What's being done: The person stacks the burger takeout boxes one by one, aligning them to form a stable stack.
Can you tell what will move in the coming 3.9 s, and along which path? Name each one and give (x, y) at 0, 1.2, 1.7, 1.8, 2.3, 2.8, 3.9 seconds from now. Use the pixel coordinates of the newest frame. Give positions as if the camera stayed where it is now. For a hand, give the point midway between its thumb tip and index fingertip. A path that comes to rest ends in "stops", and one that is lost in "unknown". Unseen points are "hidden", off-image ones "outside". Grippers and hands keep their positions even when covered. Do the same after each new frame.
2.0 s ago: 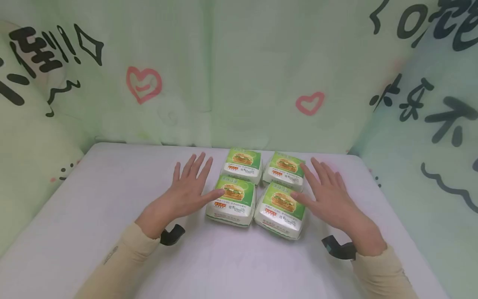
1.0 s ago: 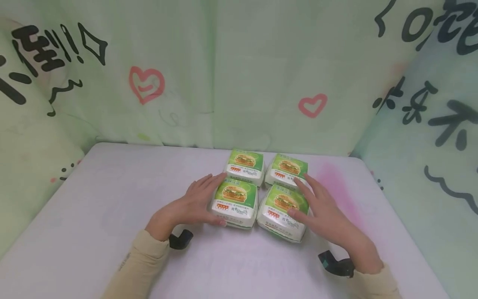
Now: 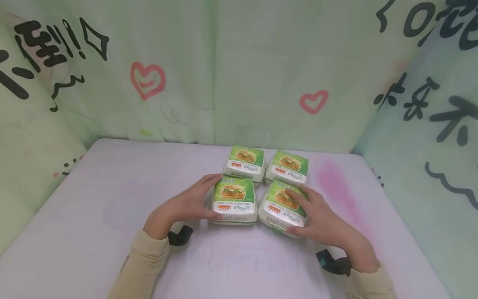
green and white burger box: (235, 200) (236, 203) (238, 205) (239, 206) (242, 210) (247, 216) (248, 219)
green and white burger box: (284, 208) (287, 199) (278, 191) (274, 190) (264, 196) (255, 200) (254, 198)
left hand: (230, 195) (232, 198) (234, 200) (235, 200) (237, 200) (243, 202) (240, 198)
right hand: (291, 209) (298, 199) (291, 191) (288, 191) (278, 196) (269, 202) (274, 195)

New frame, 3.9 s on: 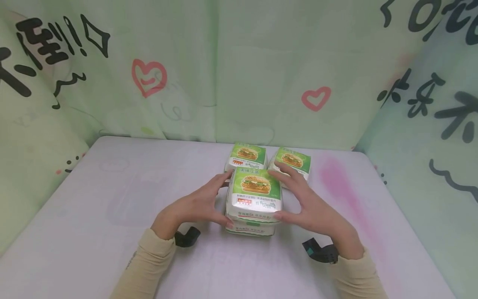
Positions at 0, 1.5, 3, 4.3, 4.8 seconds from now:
green and white burger box: (291, 165) (290, 166) (289, 171) (292, 176) (296, 169)
right hand: (276, 192) (302, 171) (298, 180) (301, 177) (308, 170)

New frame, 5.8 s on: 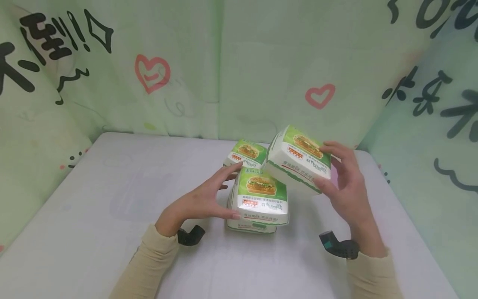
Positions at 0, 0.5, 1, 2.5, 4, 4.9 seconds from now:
green and white burger box: (299, 159) (282, 172) (276, 176) (269, 174) stops
right hand: (321, 162) (305, 174) (299, 178) (293, 178) (327, 155) (318, 156)

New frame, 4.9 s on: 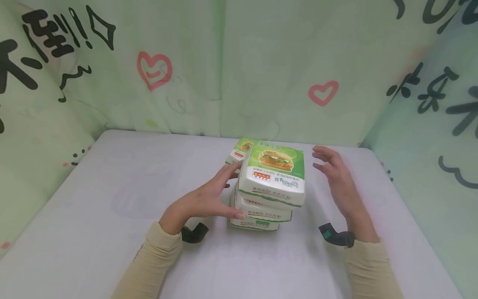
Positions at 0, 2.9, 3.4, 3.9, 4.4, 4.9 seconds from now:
green and white burger box: (247, 156) hidden hidden hidden (285, 154) (301, 148)

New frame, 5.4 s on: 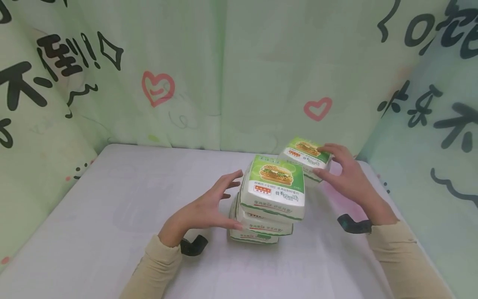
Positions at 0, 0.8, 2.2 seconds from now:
green and white burger box: (305, 159) (316, 137) hidden
left hand: (249, 196) (256, 177) unknown
right hand: (320, 160) (339, 138) unknown

